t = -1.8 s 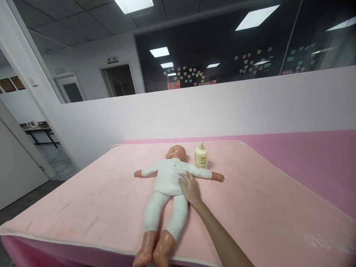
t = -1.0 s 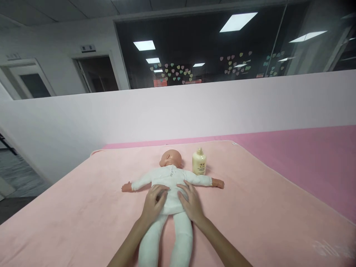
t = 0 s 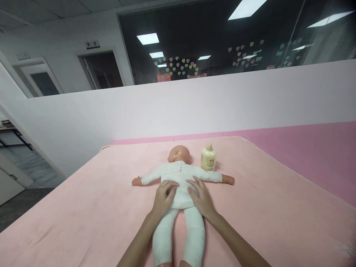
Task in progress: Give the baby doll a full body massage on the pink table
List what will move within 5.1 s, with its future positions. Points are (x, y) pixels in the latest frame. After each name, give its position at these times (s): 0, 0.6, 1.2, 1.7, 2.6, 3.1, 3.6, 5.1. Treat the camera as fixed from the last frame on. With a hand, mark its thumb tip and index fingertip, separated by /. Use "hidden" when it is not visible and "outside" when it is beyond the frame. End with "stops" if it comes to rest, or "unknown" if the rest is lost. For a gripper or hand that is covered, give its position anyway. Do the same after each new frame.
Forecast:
left hand: (175, 187)/(180, 187) (174, 186)/(178, 186) (174, 186)/(178, 186) (174, 186)/(177, 186) (174, 186)/(178, 186) (174, 187)/(177, 186) (174, 186)/(178, 186) (161, 191)/(163, 185)
right hand: (190, 188)/(187, 181) (190, 188)/(187, 182) (190, 188)/(187, 182) (190, 188)/(187, 182) (190, 188)/(187, 182) (190, 188)/(187, 182) (189, 188)/(187, 182) (196, 198)/(195, 188)

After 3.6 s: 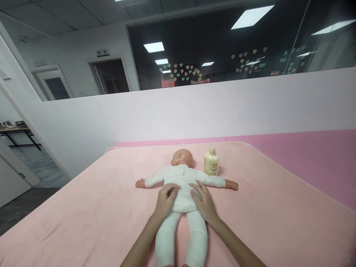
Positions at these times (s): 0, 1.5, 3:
left hand: (177, 189)/(181, 189) (165, 193)/(167, 187) (160, 234)/(164, 222)
right hand: (192, 191)/(190, 185) (199, 201)/(198, 192) (210, 251)/(206, 227)

